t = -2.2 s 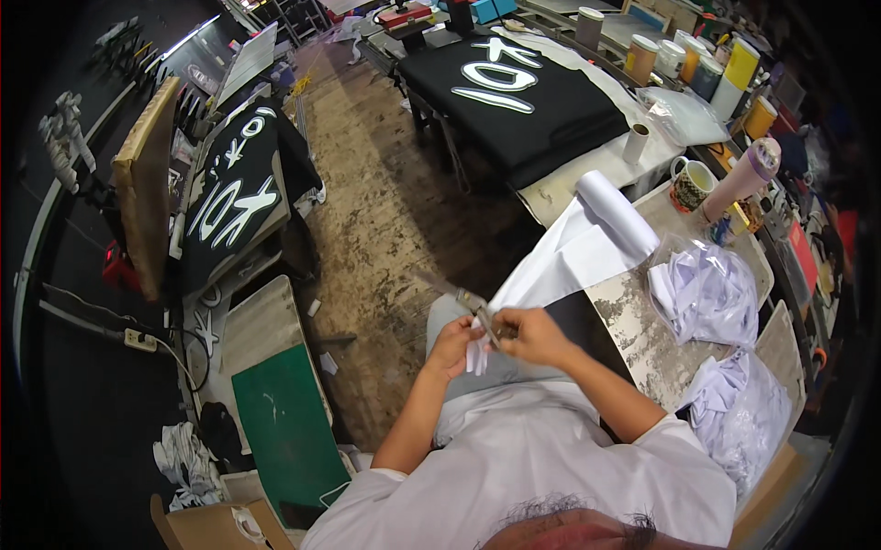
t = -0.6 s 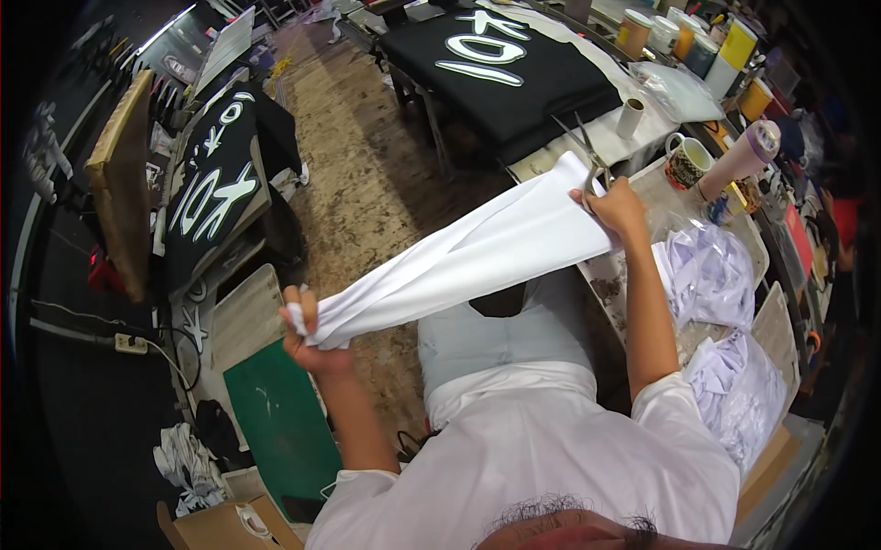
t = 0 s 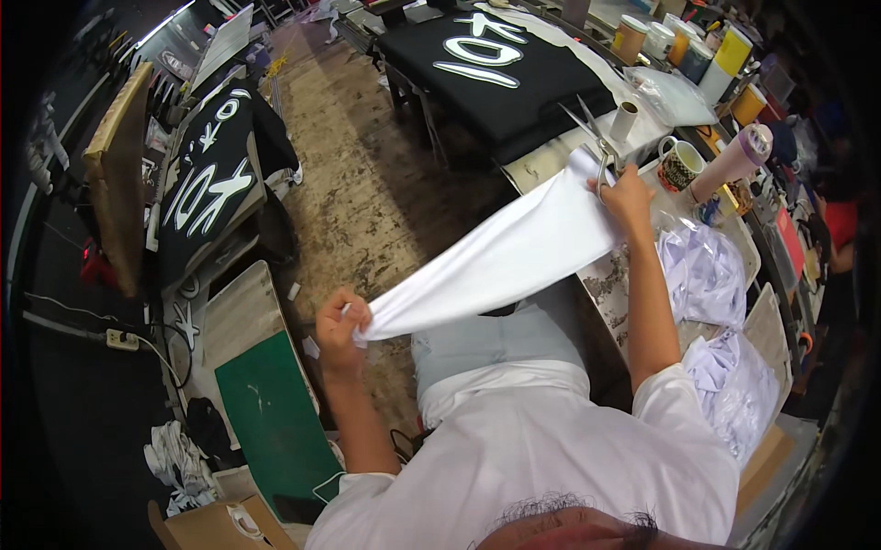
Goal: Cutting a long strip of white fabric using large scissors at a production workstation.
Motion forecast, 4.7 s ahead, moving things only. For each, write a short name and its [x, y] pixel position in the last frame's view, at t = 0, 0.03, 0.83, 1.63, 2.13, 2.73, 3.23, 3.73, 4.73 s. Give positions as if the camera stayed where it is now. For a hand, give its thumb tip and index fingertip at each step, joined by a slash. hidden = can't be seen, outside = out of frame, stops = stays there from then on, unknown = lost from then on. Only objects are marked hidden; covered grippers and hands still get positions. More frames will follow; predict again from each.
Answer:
large metal scissors: [604, 148] [602, 149] [603, 153] [590, 157] [584, 166] [599, 154] [587, 160] [586, 153] [582, 146]
rolled strip of white fabric: [520, 247] [516, 247] [519, 266] [563, 223] [541, 230] [559, 232] [537, 245] [537, 232] [519, 249]
left hand: [347, 300]/[348, 312] [346, 297]/[346, 311] [352, 310]/[342, 315] [524, 231]/[523, 247] [487, 248]/[484, 265] [513, 246]/[511, 255] [463, 271]/[460, 289] [436, 273]/[441, 282] [398, 307]/[401, 318]
right hand: [589, 181]/[626, 169] [589, 180]/[626, 170] [590, 183]/[625, 170] [578, 193]/[612, 180] [567, 203]/[607, 190] [582, 193]/[614, 183] [569, 198]/[601, 190] [568, 193]/[598, 190] [569, 192]/[600, 180]

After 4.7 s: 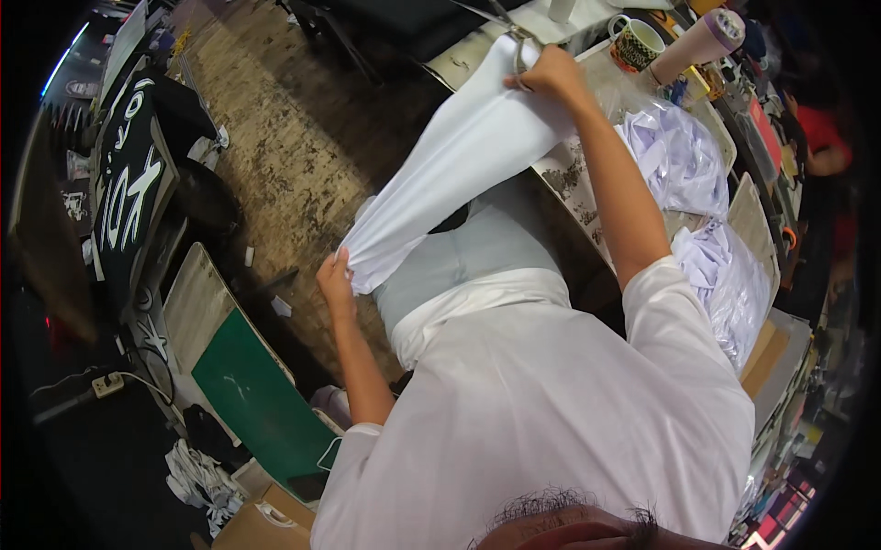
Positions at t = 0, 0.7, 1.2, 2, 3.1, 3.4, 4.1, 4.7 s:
large metal scissors: [516, 30] [515, 28] [537, 36] [396, 172] [352, 237] [350, 218] [392, 202] [409, 223]
rolled strip of white fabric: [461, 151] [464, 150] [455, 151] [456, 148] [428, 186] [426, 183] [441, 173] [437, 178]
left hand: [342, 244]/[349, 255] [335, 271]/[342, 282] [311, 227]/[317, 215] [311, 266]/[310, 240] [303, 330]/[284, 302] [304, 338]/[285, 307] [306, 331]/[293, 317] [274, 277]/[260, 248]
right hand: [509, 80]/[544, 64] [505, 72]/[540, 48] [534, 42]/[558, 28] [395, 213]/[399, 197] [387, 240]/[371, 227] [377, 228]/[368, 213] [416, 216]/[412, 201] [431, 255]/[440, 245]

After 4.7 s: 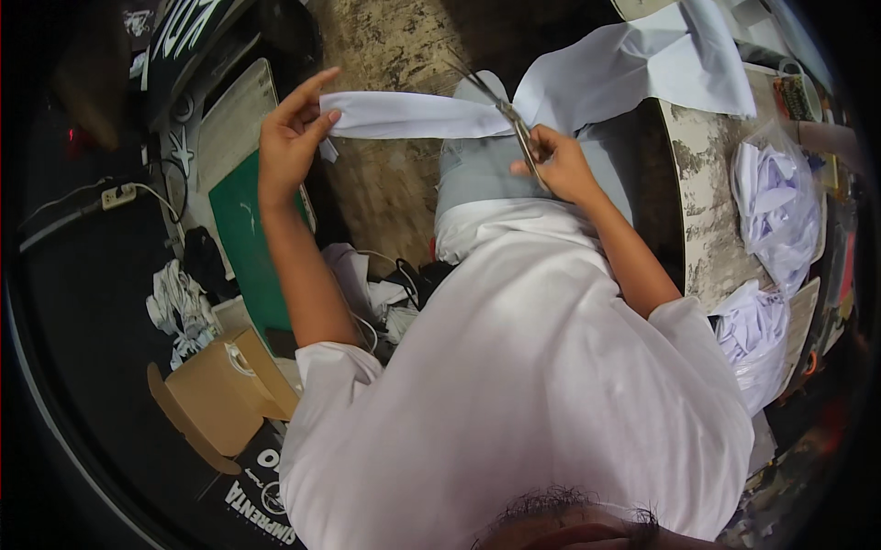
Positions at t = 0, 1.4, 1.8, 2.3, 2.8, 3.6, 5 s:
large metal scissors: [511, 114] [479, 116] [494, 109] [532, 90] [579, 94] [573, 111] [542, 104]
rolled strip of white fabric: [571, 82] [589, 77] [602, 74] [613, 64] [638, 59] [633, 63] [628, 62]
left hand: [339, 111]/[336, 75] [387, 83]/[368, 62] [384, 82]/[368, 62] [454, 84]/[434, 75] [519, 26]/outside [529, 78]/[533, 56] [515, 93]/[527, 70]
right hand: [519, 157]/[533, 152] [525, 149]/[492, 186] [534, 145]/[510, 183] [579, 153]/[572, 170] [624, 173]/[615, 174] [640, 171]/[598, 187] [579, 179]/[571, 178]

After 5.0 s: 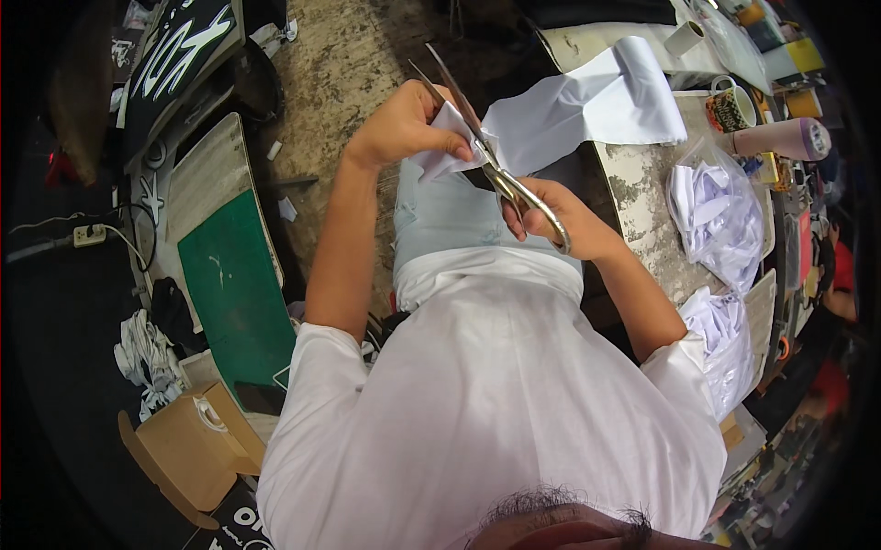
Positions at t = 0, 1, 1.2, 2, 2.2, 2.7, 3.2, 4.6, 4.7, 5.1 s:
large metal scissors: [487, 158] [440, 164] [447, 157] [466, 151] [467, 152] [470, 150] [471, 148] [488, 152] [491, 153] [498, 181]
rolled strip of white fabric: [562, 113] [543, 120] [542, 127] [549, 122] stops
bunch of small white fabric pieces: hidden [332, 164] [344, 177] [346, 177] [347, 178] [348, 177] [356, 164] [428, 111] [430, 110] [448, 152]
left hand: [464, 150]/[475, 129] [348, 152]/[346, 134] [364, 167]/[364, 148] [362, 170]/[362, 156] [366, 172]/[366, 158] [365, 171]/[365, 157] [371, 142]/[383, 137] [440, 128]/[452, 121] [441, 132]/[454, 125] [456, 158]/[466, 150]
right hand: [521, 218]/[516, 220] [492, 191]/[453, 235] [502, 187]/[468, 223] [538, 159]/[492, 221] [540, 161]/[494, 223] [544, 160]/[495, 220] [525, 211]/[513, 215] [553, 214]/[546, 221] [555, 219]/[549, 225] [552, 239]/[549, 241]

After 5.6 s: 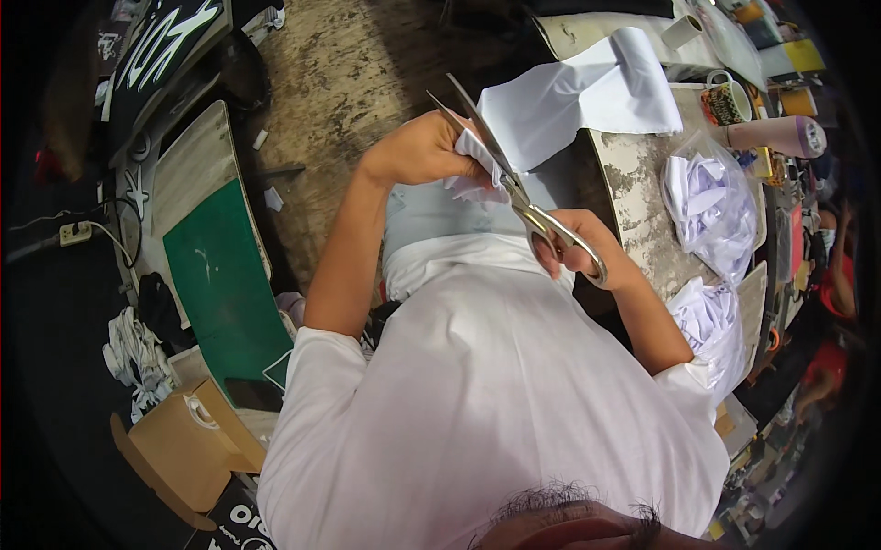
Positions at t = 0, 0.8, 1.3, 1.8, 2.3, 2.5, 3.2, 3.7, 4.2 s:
large metal scissors: [518, 194] [498, 212] [465, 148] [508, 128] [505, 106] [506, 92] [533, 112] [538, 124] [526, 129]
rolled strip of white fabric: [557, 103] [562, 101] [559, 92] [560, 89] [560, 85] [561, 83] [569, 80] [572, 86] [569, 90]
bunch of small white fabric pieces: [475, 162] [385, 85] [367, 139] [390, 128] [373, 126] [362, 129] [367, 88] [416, 81] [421, 94]
left hand: [481, 173]/[496, 165] [393, 77]/[423, 67] [354, 155]/[397, 139] [374, 141]/[408, 109] [364, 121]/[380, 100] [349, 114]/[357, 93] [376, 28]/[386, 35] [479, 88]/[466, 79] [471, 85]/[458, 78]
right hand: [581, 255]/[554, 257] [567, 242]/[510, 267] [546, 174]/[477, 225] [593, 176]/[520, 196] [578, 163]/[533, 175] [552, 176]/[535, 170] [612, 183]/[554, 177] [600, 176]/[565, 185] [582, 176]/[545, 189]

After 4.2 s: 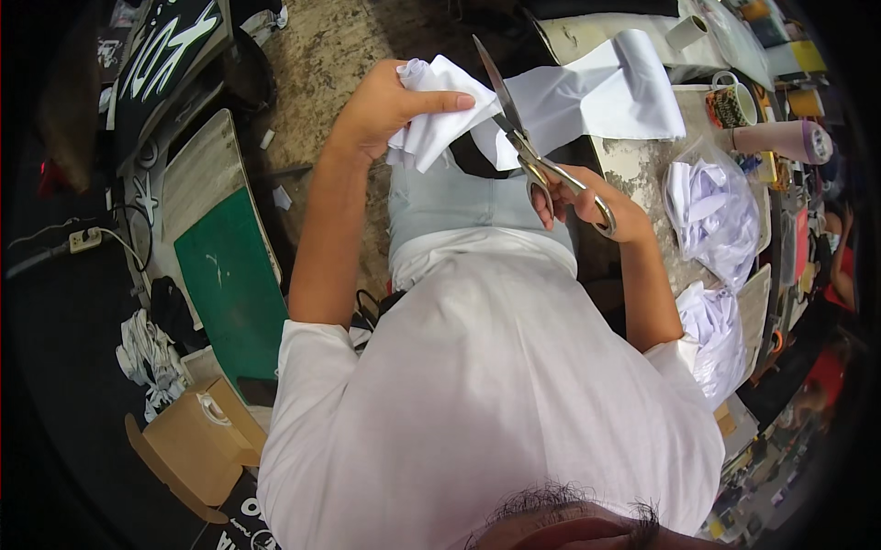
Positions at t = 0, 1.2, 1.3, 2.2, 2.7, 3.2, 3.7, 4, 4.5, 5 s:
large metal scissors: [523, 144] [553, 158] [550, 158] [543, 157] [529, 157] [521, 166] [520, 161] [514, 163] [537, 180] [455, 164]
rolled strip of white fabric: [567, 103] [574, 104] [571, 103] [576, 104] [571, 102] [570, 102] [571, 102] [571, 102] [559, 112] [543, 107]
bunch of small white fabric pieces: [420, 110] [441, 136] [441, 132] [433, 126] [444, 135] [446, 139] [453, 139] [453, 142] [386, 110] [354, 127]
left hand: [469, 100]/[456, 92] [480, 162]/[485, 126] [483, 156]/[485, 132] [466, 142]/[471, 123] [478, 152]/[477, 133] [474, 158]/[480, 134] [467, 157]/[477, 139] [471, 150]/[471, 132] [397, 102]/[411, 82] [359, 127]/[383, 112]
right hand: [576, 194]/[543, 201] [669, 172]/[584, 208] [671, 175]/[585, 207] [668, 188]/[601, 204] [645, 207]/[577, 209] [621, 212]/[543, 209] [607, 210]/[557, 213] [582, 210]/[554, 211] [624, 217]/[546, 227] [533, 183]/[468, 226]

